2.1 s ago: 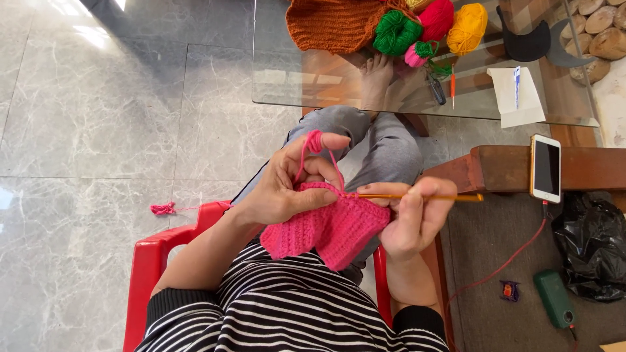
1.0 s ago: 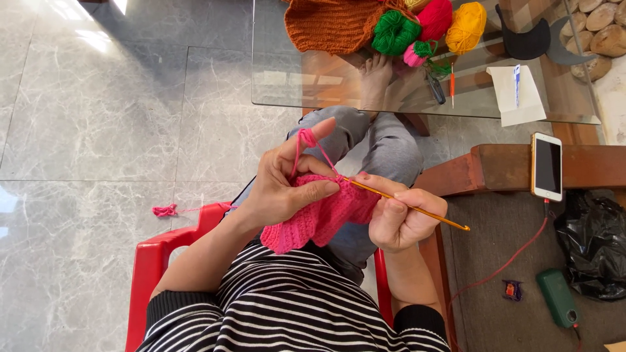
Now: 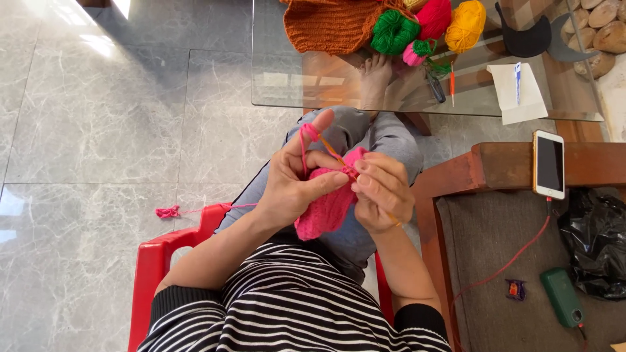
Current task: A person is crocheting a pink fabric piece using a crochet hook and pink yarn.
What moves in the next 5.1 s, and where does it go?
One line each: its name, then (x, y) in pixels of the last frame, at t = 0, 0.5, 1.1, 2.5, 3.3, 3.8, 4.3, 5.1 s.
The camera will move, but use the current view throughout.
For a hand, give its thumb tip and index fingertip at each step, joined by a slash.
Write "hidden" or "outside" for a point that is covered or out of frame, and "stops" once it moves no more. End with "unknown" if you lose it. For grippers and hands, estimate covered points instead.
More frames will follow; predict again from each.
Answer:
pink crocheted fabric piece: (326, 203) (319, 207) (328, 210) (314, 219) (334, 221) (365, 223) (344, 204) (322, 220)
orange-gold crochet hook: (358, 179) (397, 198) (395, 206) (408, 219) (394, 180) (406, 179) (375, 217) (407, 182)
pink yarn strand: (309, 132) (302, 136) (307, 143) (309, 153) (315, 167) (297, 177) (313, 125) (301, 132)
left hand: (348, 181)/(330, 115) (331, 186)/(331, 128) (339, 187)/(336, 129) (332, 196)/(342, 148) (338, 205)/(339, 193) (294, 181)/(292, 208) (347, 188)/(322, 104) (336, 202)/(321, 107)
right hand: (351, 184)/(356, 180) (389, 199)/(388, 195) (385, 207)/(389, 203) (400, 224)/(399, 218) (394, 181)/(395, 180) (403, 179)/(405, 177) (375, 207)/(373, 207) (416, 182)/(413, 182)

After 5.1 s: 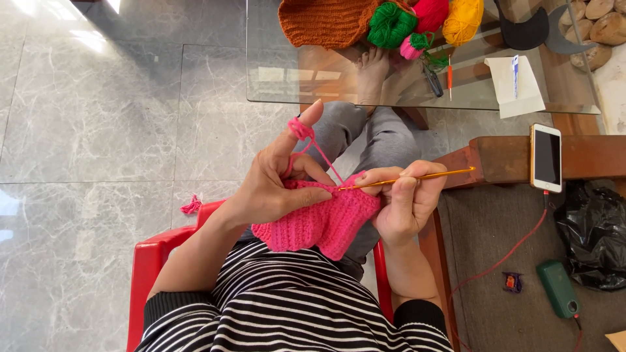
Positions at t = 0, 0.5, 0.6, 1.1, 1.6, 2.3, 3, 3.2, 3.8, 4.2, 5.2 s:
pink crocheted fabric piece: (321, 219) (325, 219) (327, 215) (300, 207) (314, 213) (330, 210) (321, 209) (317, 214) (313, 214) (329, 210) (348, 214)
orange-gold crochet hook: (406, 179) (410, 192) (400, 210) (353, 183) (389, 199) (377, 173) (379, 182) (404, 192) (400, 182) (372, 170) (373, 159)
pink yarn strand: (298, 129) (300, 134) (298, 136) (286, 117) (299, 128) (296, 119) (291, 117) (296, 118) (311, 141) (299, 127) (173, 209)
left hand: (335, 200)/(319, 103) (336, 200)/(322, 111) (334, 192)/(320, 113) (323, 173)/(299, 102) (323, 189)/(321, 118) (343, 189)/(310, 95) (335, 186)/(300, 95) (334, 194)/(306, 96) (329, 199)/(335, 127) (341, 184)/(322, 106) (182, 127)/(167, 104)
right hand: (415, 179)/(412, 179) (402, 193)/(403, 190) (381, 196)/(391, 194) (346, 184)/(353, 183) (384, 198)/(388, 197) (379, 171)/(387, 169) (381, 186)/(378, 184) (404, 193)/(401, 189) (404, 180)/(400, 182) (375, 168)/(374, 167) (373, 155)/(373, 154)

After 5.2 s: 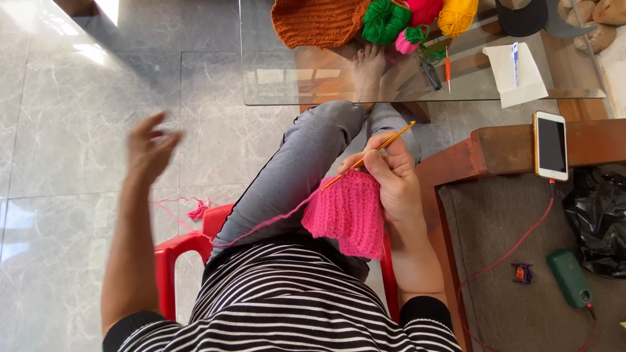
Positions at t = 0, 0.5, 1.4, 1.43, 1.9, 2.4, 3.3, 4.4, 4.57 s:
pink crocheted fabric piece: (346, 213) (374, 216) (359, 229) (359, 229) (346, 224) (349, 222) (320, 212) (330, 213) (331, 214)
orange-gold crochet hook: (368, 156) (407, 164) (377, 178) (377, 178) (389, 178) (396, 173) (364, 185) (391, 208) (397, 210)
pink yarn strand: (176, 215) (298, 185) (298, 177) (302, 168) (302, 128) (320, 138) (295, 128) (293, 143) (292, 149)
left hand: (181, 134)/(165, 112) (272, 193)/(297, 211) (292, 188)/(282, 199) (295, 189)/(306, 177) (332, 227)/(308, 100) (357, 219)/(332, 109) (340, 186)/(309, 105) (338, 189)/(312, 117) (336, 186)/(317, 122)
right hand: (368, 153)/(368, 151) (409, 161)/(408, 160) (379, 176)/(379, 174) (380, 175)/(380, 173) (392, 175)/(392, 173) (401, 173)/(401, 168) (362, 185)/(361, 187) (381, 214)/(384, 209) (388, 214)/(390, 210)

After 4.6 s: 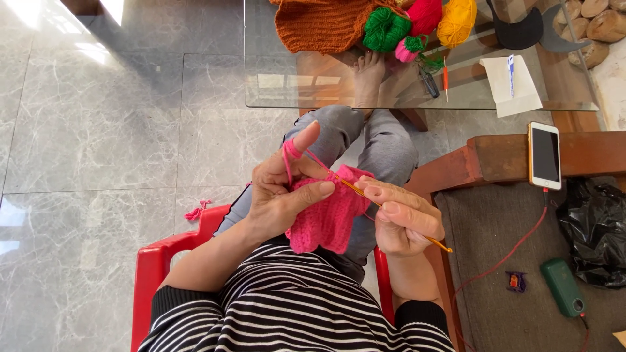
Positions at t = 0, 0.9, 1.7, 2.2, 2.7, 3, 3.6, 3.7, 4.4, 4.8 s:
pink crocheted fabric piece: (327, 215) (329, 216) (341, 216) (325, 219) (327, 221) (333, 203) (317, 217) (323, 215) (329, 222) (348, 225)
orange-gold crochet hook: (391, 212) (377, 188) (401, 174) (394, 188) (403, 184) (372, 221) (387, 207) (400, 214) (388, 182) (395, 180)
pink yarn strand: (291, 150) (305, 154) (318, 154) (316, 149) (313, 167) (312, 167) (311, 155) (306, 155) (313, 164) (285, 132)
left hand: (332, 187)/(316, 124) (348, 194)/(339, 141) (343, 195)/(343, 140) (344, 203)/(344, 139) (336, 204)/(342, 163) (327, 184)/(334, 160) (338, 200)/(338, 150) (336, 198)/(337, 156) (341, 203)/(342, 179) (308, 153)/(302, 106)
right hand: (383, 216)/(384, 213) (377, 192)/(375, 188) (383, 174)/(384, 174) (378, 186)/(379, 180) (377, 186)/(378, 183) (341, 199)/(347, 197) (363, 200)/(365, 193) (372, 205)/(370, 201) (366, 187)/(368, 183) (373, 186)/(376, 183)

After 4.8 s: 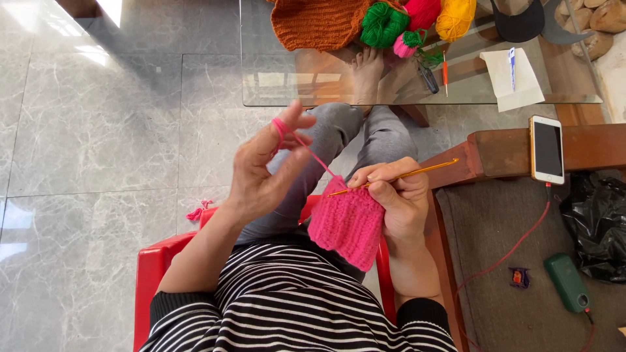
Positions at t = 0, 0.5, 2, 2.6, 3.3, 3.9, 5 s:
pink crocheted fabric piece: (347, 223) (344, 227) (325, 225) (325, 217) (324, 214) (319, 219) (315, 220)
orange-gold crochet hook: (393, 177) (398, 188) (409, 184) (372, 199) (367, 198) (386, 200) (415, 183)
pink yarn strand: (281, 130) (301, 140) (309, 146) (296, 141) (292, 137) (301, 134) (321, 152)
left hand: (305, 151)/(298, 104) (305, 232)/(325, 117) (333, 201)/(336, 137) (346, 188)/(312, 117) (345, 194)/(300, 113) (341, 198)/(318, 114) (337, 201)/(348, 153)
right hand: (372, 183)/(375, 180) (378, 194)/(382, 187) (391, 185)/(391, 187) (345, 188)/(355, 185) (344, 191)/(349, 186) (367, 195)/(363, 187) (400, 186)/(396, 184)

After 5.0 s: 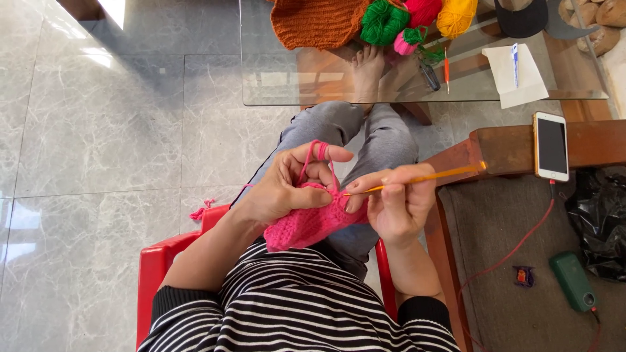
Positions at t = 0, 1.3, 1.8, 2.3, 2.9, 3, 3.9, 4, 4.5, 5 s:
pink crocheted fabric piece: (313, 219) (317, 219) (318, 217) (313, 203) (318, 202) (313, 209) (324, 214) (323, 218) (335, 219) (322, 213)
orange-gold crochet hook: (413, 181) (383, 179) (395, 184) (350, 199) (353, 204) (352, 202) (386, 177) (394, 178) (397, 186) (386, 200)
pink yarn strand: (319, 151) (308, 161) (307, 163) (294, 142) (295, 146) (297, 141) (302, 154) (301, 160) (286, 136) (284, 123)
left hand: (335, 200)/(346, 152) (334, 211)/(341, 153) (329, 201)/(336, 159) (333, 183)/(321, 126) (340, 187)/(321, 122) (333, 185)/(324, 122) (333, 198)/(326, 178) (314, 190)/(306, 182) (307, 150)/(298, 146) (348, 193)/(284, 96)
right hand: (397, 184)/(394, 183) (370, 182)/(371, 177) (369, 185)/(372, 180) (332, 185)/(331, 188) (347, 197)/(340, 200) (343, 197)/(340, 200) (374, 178)/(375, 176) (385, 179)/(384, 177) (384, 189)/(384, 185) (366, 196)/(373, 190)

